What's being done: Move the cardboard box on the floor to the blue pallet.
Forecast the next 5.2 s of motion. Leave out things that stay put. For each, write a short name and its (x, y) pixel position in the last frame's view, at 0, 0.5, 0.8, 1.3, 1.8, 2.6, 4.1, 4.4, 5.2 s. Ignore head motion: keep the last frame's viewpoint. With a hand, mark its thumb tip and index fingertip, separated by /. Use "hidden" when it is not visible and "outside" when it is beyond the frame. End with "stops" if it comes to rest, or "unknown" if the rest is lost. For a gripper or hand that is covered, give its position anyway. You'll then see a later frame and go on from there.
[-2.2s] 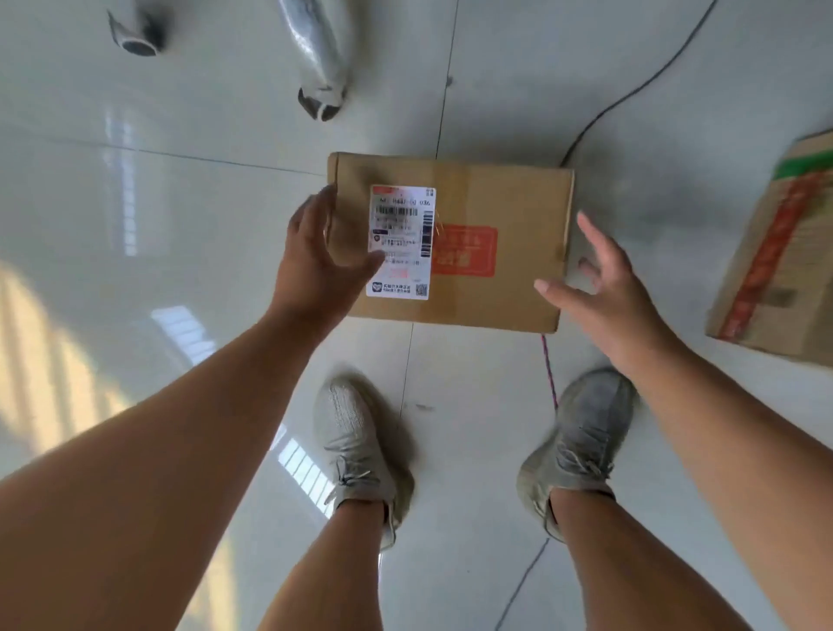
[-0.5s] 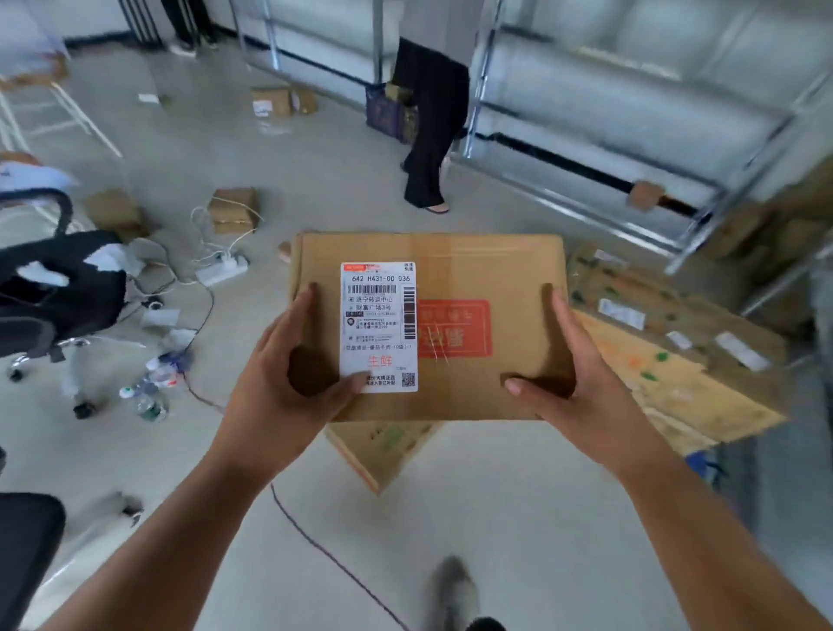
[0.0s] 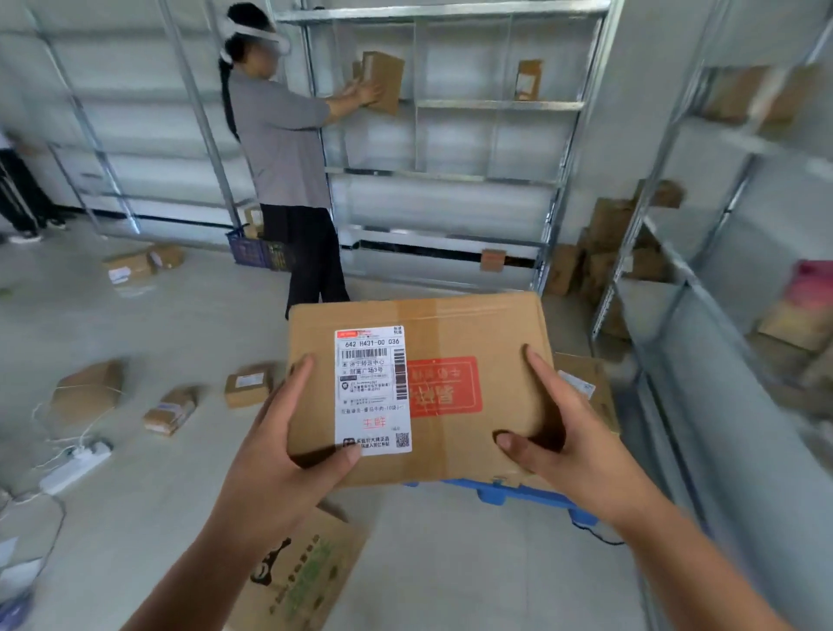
cardboard box with red stamp and white label: (419, 388) (533, 362) (559, 337) (606, 312) (595, 291) (575, 316) (565, 347) stops
left hand: (359, 452)/(305, 355) (496, 400)/(451, 326) (520, 356)/(485, 292) (572, 337)/(543, 286) (563, 304)/(543, 268) (557, 323)/(541, 302) (508, 333)/(507, 325) (468, 338)/(460, 326) (459, 351)/(447, 332)
right hand: (499, 441)/(531, 344) (588, 401)/(620, 336) (604, 375)/(644, 326) (653, 326)/(654, 309) (632, 317)/(646, 283) (599, 328)/(605, 312) (599, 349)/(604, 339) (569, 330)/(568, 317) (509, 353)/(511, 338)

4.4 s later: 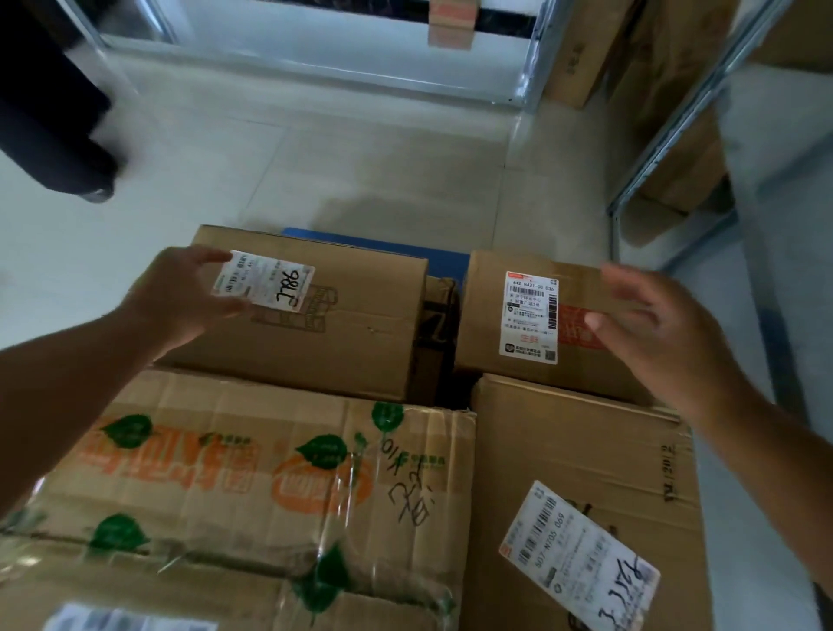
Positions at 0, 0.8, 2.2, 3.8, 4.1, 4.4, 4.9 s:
cardboard box with red stamp and white label: (553, 325) (553, 325) (571, 325) stops
cardboard box with label marked 98LF: (306, 312) (304, 308) (325, 305) stops
left hand: (246, 314)/(227, 264) (221, 357)/(208, 275) (514, 347)/(526, 278) (302, 516)/(300, 409) (37, 561)/(4, 441) (62, 585)/(22, 437) (61, 621)/(35, 476)
right hand: (589, 320)/(599, 260) (386, 352)/(405, 288) (618, 380)/(651, 320) outside/(426, 602) outside/(400, 552) outside/(381, 555) outside/(389, 556)

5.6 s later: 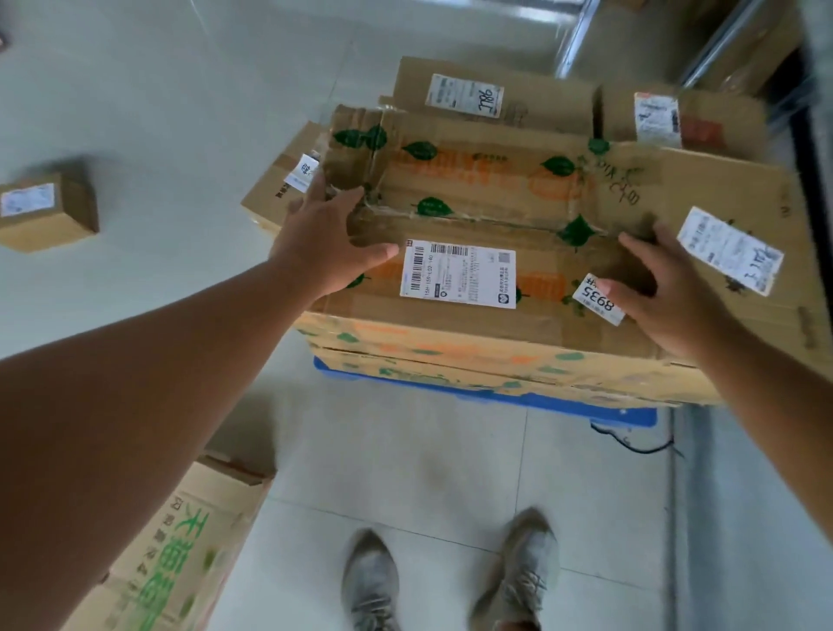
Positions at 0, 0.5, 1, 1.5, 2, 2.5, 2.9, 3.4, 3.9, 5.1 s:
left hand: (399, 250)/(355, 186) (560, 266)/(566, 188) (723, 369)/(724, 288) (789, 339)/(781, 267) unknown
right hand: (598, 286)/(621, 238) (772, 311)/(784, 266) (754, 367)/(792, 302) (779, 364)/(822, 292) unknown

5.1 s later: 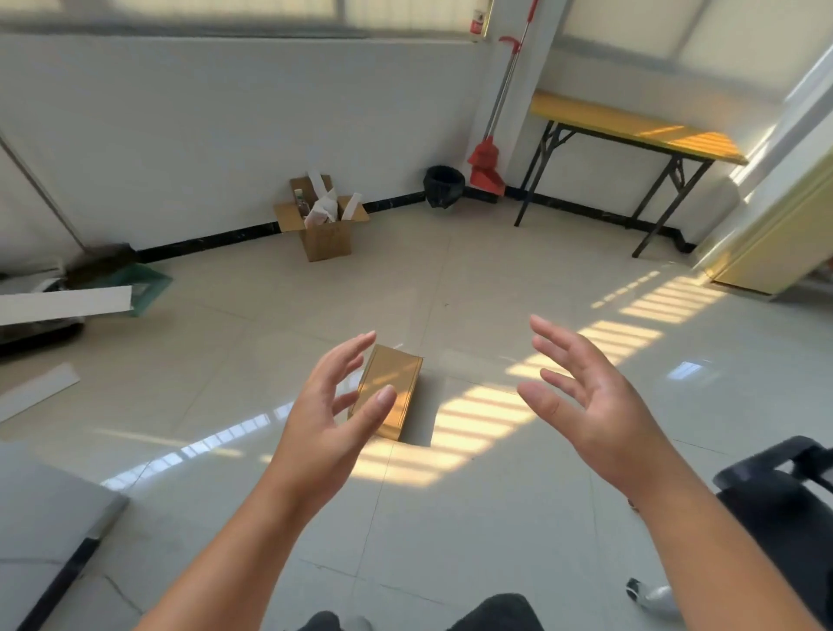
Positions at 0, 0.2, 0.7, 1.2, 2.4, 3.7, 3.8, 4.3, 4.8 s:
flat cardboard box with QR code label: (388, 392) (388, 392) (388, 392) (388, 392) (379, 388) (244, 373) (233, 401) outside outside
left hand: (387, 394)/(377, 335) (408, 328)/(389, 290) (407, 281)/(379, 266) (359, 335)/(339, 332) (354, 407)/(353, 415) (352, 404)/(289, 473) (375, 441)/(317, 548) outside unknown
right hand: (529, 393)/(538, 319) (520, 314)/(526, 261) (467, 236)/(453, 214) (407, 283)/(397, 271) (383, 335)/(379, 339) (323, 280)/(262, 237) (313, 293)/(249, 249) (223, 405)/(22, 395) outside

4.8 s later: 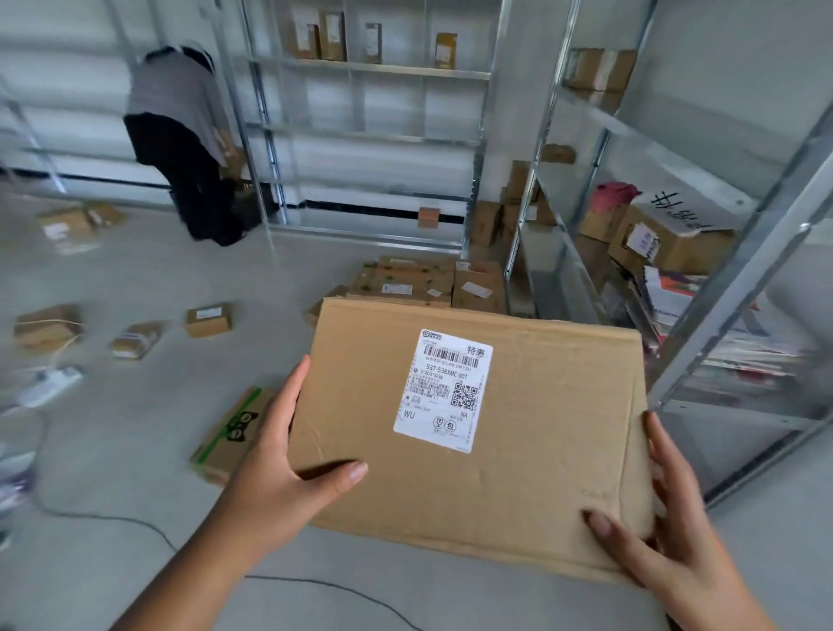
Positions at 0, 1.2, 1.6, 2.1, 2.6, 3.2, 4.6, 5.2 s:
flat cardboard box with QR code label: (471, 432) (410, 232) (402, 198) (421, 184) (429, 203) (412, 252) (412, 254) (404, 252)
left hand: (363, 479)/(305, 357) (363, 239)/(338, 196) (363, 198)/(346, 169) (391, 187)/(377, 164) (406, 205)/(394, 188) (392, 252)/(381, 237) (392, 252)/(384, 241) (439, 272)/(446, 262)
right hand: (591, 539)/(644, 429) (460, 250)/(482, 211) (438, 209)/(456, 183) (446, 184)/(462, 171) (451, 210)/(459, 196) (431, 256)/(438, 246) (435, 255)/(442, 247) (478, 284)/(489, 277)

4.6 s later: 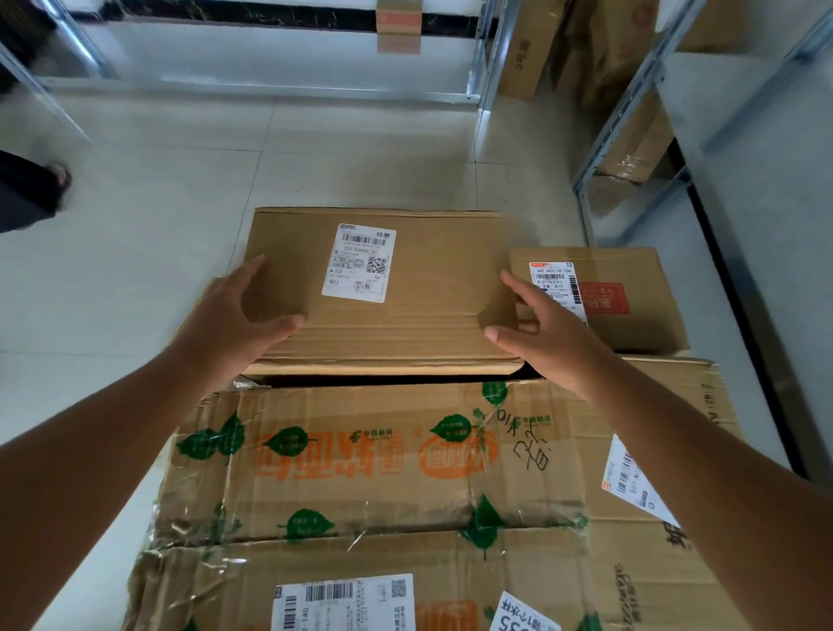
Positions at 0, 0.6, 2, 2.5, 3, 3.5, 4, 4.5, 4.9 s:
flat cardboard box with QR code label: (384, 289) (342, 292) stops
left hand: (301, 323)/(260, 258) (528, 485)/(554, 410) unknown
right hand: (486, 329)/(502, 268) (649, 428)/(677, 376) unknown

